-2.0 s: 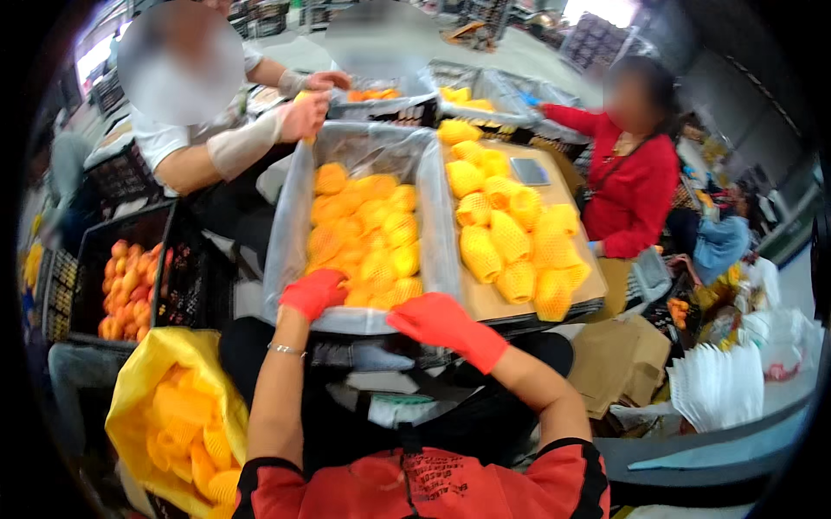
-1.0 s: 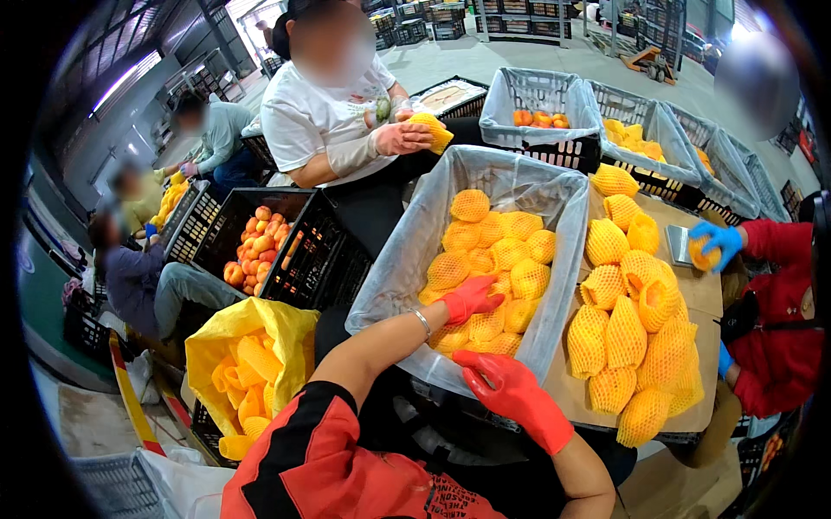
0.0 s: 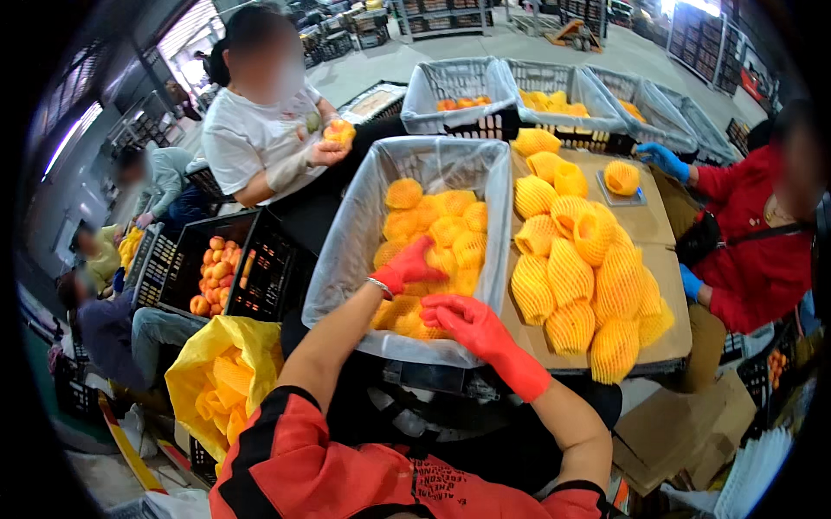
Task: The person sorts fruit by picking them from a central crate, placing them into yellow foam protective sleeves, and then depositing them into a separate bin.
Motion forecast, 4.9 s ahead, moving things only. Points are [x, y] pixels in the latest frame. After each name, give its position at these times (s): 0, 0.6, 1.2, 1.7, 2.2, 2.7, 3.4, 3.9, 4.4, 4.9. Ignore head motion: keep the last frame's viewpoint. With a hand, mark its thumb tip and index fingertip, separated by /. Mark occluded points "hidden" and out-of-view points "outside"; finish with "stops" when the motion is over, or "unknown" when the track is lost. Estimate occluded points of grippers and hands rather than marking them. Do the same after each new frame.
peach in yellow foam net: [438, 263] [501, 290] [495, 310] [468, 284] [499, 287] [509, 291] [680, 255] [658, 248] hidden hidden
left hand: [443, 277]/[435, 239] [496, 317]/[507, 288] [482, 294]/[494, 283] [481, 324]/[454, 255] [485, 294]/[490, 270] [499, 286]/[505, 257] [443, 333]/[440, 303] [454, 334]/[450, 306] [447, 336]/[447, 305] [348, 208]/[357, 198]
right hand: [445, 311]/[430, 303] [540, 276]/[493, 267] [531, 287]/[483, 278] [527, 278]/[509, 250] [529, 283]/[495, 266] [547, 280]/[507, 266] [689, 277]/[695, 257] [670, 245]/[666, 239] [652, 178]/[657, 166] [450, 287]/[454, 270]

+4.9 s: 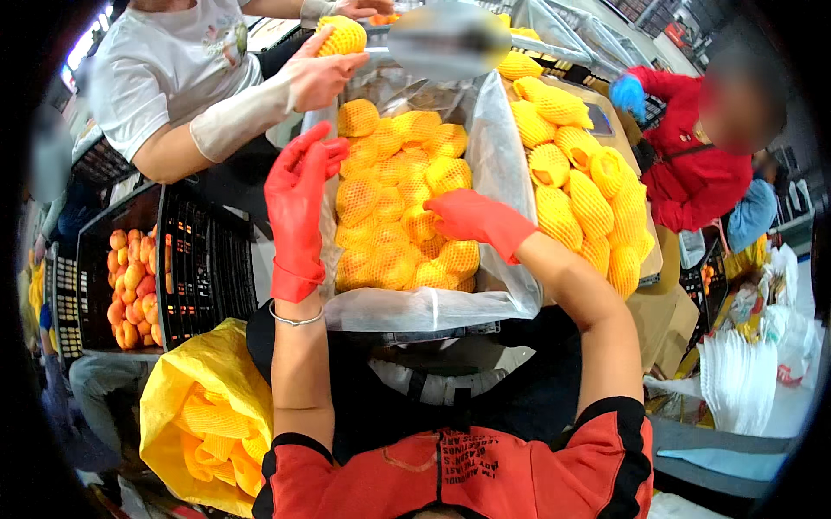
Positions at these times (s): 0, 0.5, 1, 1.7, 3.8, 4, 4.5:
peach in yellow foam net: hidden [351, 181] [381, 167] [374, 162] [370, 211] [371, 210] [398, 151]
left hand: [322, 143]/[327, 127] [298, 162]/[313, 143] [353, 179]/[352, 157] [368, 194]/[364, 152] [344, 189]/[346, 172] [350, 195]/[348, 174] [365, 192]/[380, 150]
right hand: [435, 227]/[428, 206] [355, 204]/[347, 188] [366, 188]/[387, 153] [410, 141]/[366, 144] [382, 167]/[347, 173] [381, 166]/[346, 174] [461, 128]/[430, 118]

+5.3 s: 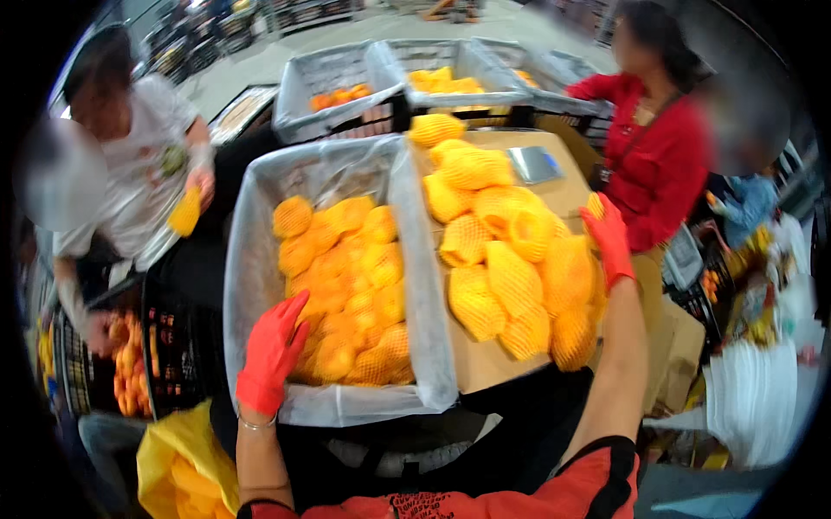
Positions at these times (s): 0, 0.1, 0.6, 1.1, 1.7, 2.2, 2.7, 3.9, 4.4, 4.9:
peach in yellow foam net: [595, 208] [618, 224] hidden hidden hidden hidden hidden hidden hidden hidden
peach in yellow foam net: hidden hidden hidden [364, 323] [318, 277] [304, 278] [307, 304] [294, 295] [315, 301] [578, 246]
left hand: [312, 321]/[314, 293] [319, 312]/[321, 284] [230, 292]/[244, 271] [241, 298]/[256, 278] [309, 336]/[281, 280] [293, 315]/[278, 283] [270, 300]/[274, 289] [265, 316]/[263, 288] [286, 311]/[280, 281] [319, 328]/[321, 302]
right hand: [594, 212]/[607, 200] [612, 213]/[612, 203] [382, 261]/[365, 232] [365, 353]/[350, 328] [323, 261]/[319, 251] [311, 266]/[298, 260] [319, 275]/[291, 278] [314, 274]/[297, 265] [324, 270]/[297, 269] [587, 246]/[600, 207]

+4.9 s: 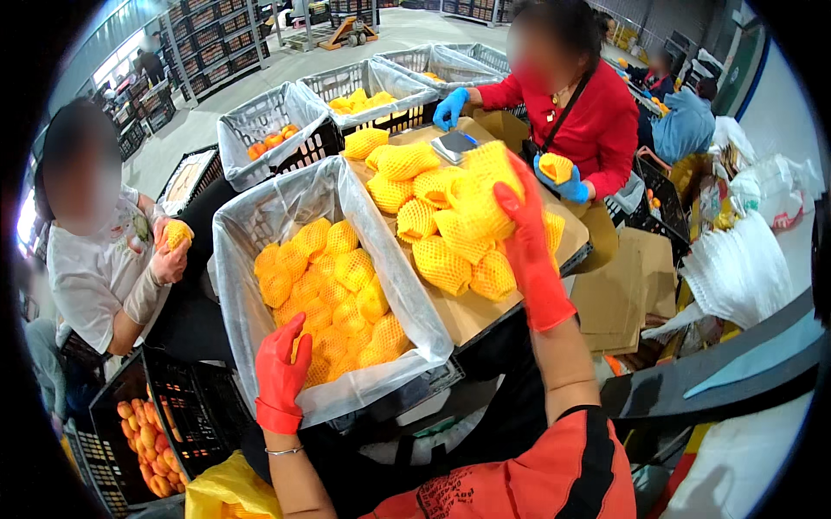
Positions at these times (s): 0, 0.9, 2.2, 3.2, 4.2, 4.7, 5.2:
peach in yellow foam net: [488, 192] [481, 176] hidden hidden hidden hidden hidden
peach in yellow foam net: hidden hidden [362, 272] [292, 311] [298, 329] [269, 320] [287, 346]
left hand: [307, 341]/[302, 316] [293, 322]/[286, 322] [268, 327]/[274, 313] [309, 346]/[271, 304] [299, 352]/[290, 311] [271, 355]/[241, 299] [266, 341]/[260, 321]
right hand: [491, 185]/[494, 156] [382, 250]/[379, 249] [377, 306]/[360, 308] [300, 280]/[286, 281] [303, 299]/[288, 292] [300, 286]/[280, 289] [290, 342]/[268, 323]

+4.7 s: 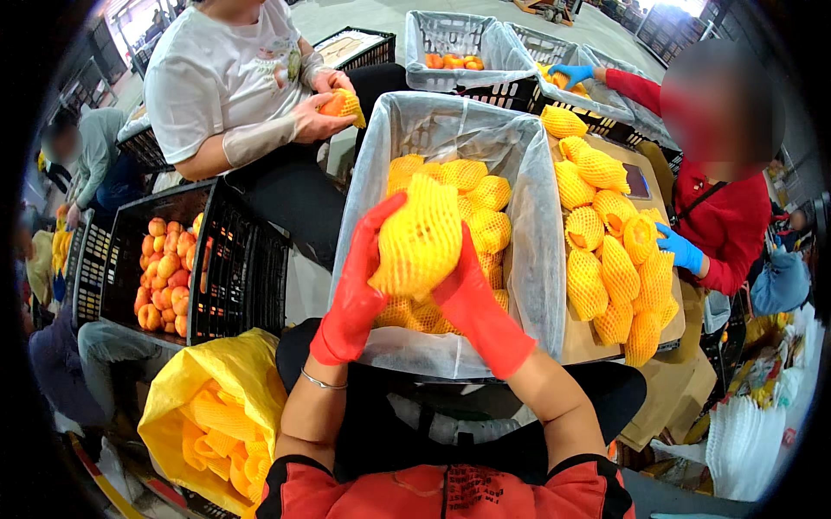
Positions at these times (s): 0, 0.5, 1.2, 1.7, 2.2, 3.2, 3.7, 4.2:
peach in yellow foam net: [419, 239] [420, 277] [428, 284] [436, 284] [433, 285] [444, 280] stops
left hand: [422, 287]/[406, 200] [402, 258]/[408, 234] [406, 261]/[407, 252] [414, 273]/[426, 266] [411, 280]/[431, 276] [427, 268]/[434, 264] stops
right hand: [468, 222]/[434, 209] [432, 277]/[410, 239] [447, 260]/[413, 239] [429, 283]/[413, 250] [458, 250]/[424, 233] [471, 235]/[435, 230] stops

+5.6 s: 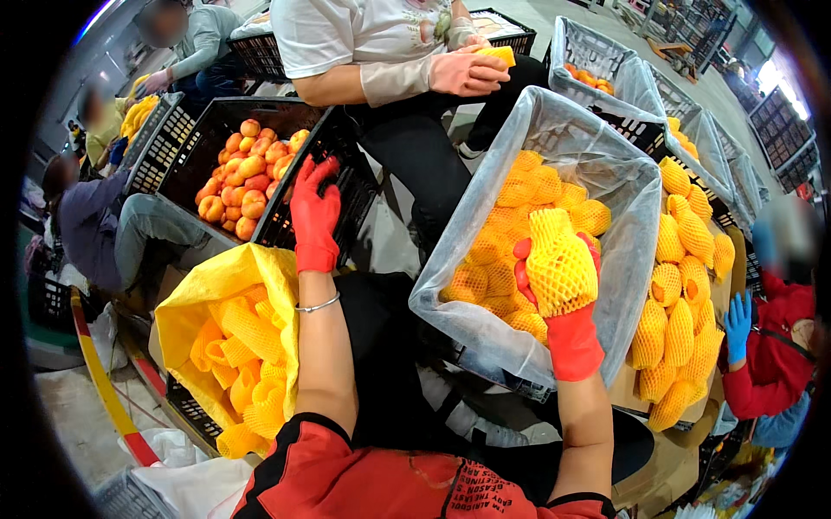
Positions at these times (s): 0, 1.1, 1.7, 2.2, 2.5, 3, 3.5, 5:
peach in yellow foam net: [560, 263] [591, 241] [724, 318] [730, 313] hidden hidden hidden hidden
peach in yellow foam net: hidden hidden hidden hidden hidden [577, 260] [538, 219] [537, 261]
left hand: [340, 189]/[327, 161] [566, 273]/[552, 198] [538, 304]/[557, 264] [539, 305]/[553, 275] [561, 320]/[575, 292] [547, 311]/[560, 282] [543, 268]/[536, 202] [524, 249]/[522, 230]
right hand: [593, 232]/[536, 236] [591, 243]/[576, 202] [722, 313]/[735, 316] [670, 248]/[666, 222] [594, 253]/[573, 222] [589, 273]/[584, 242] [586, 219]/[566, 209] [577, 241]/[536, 217]

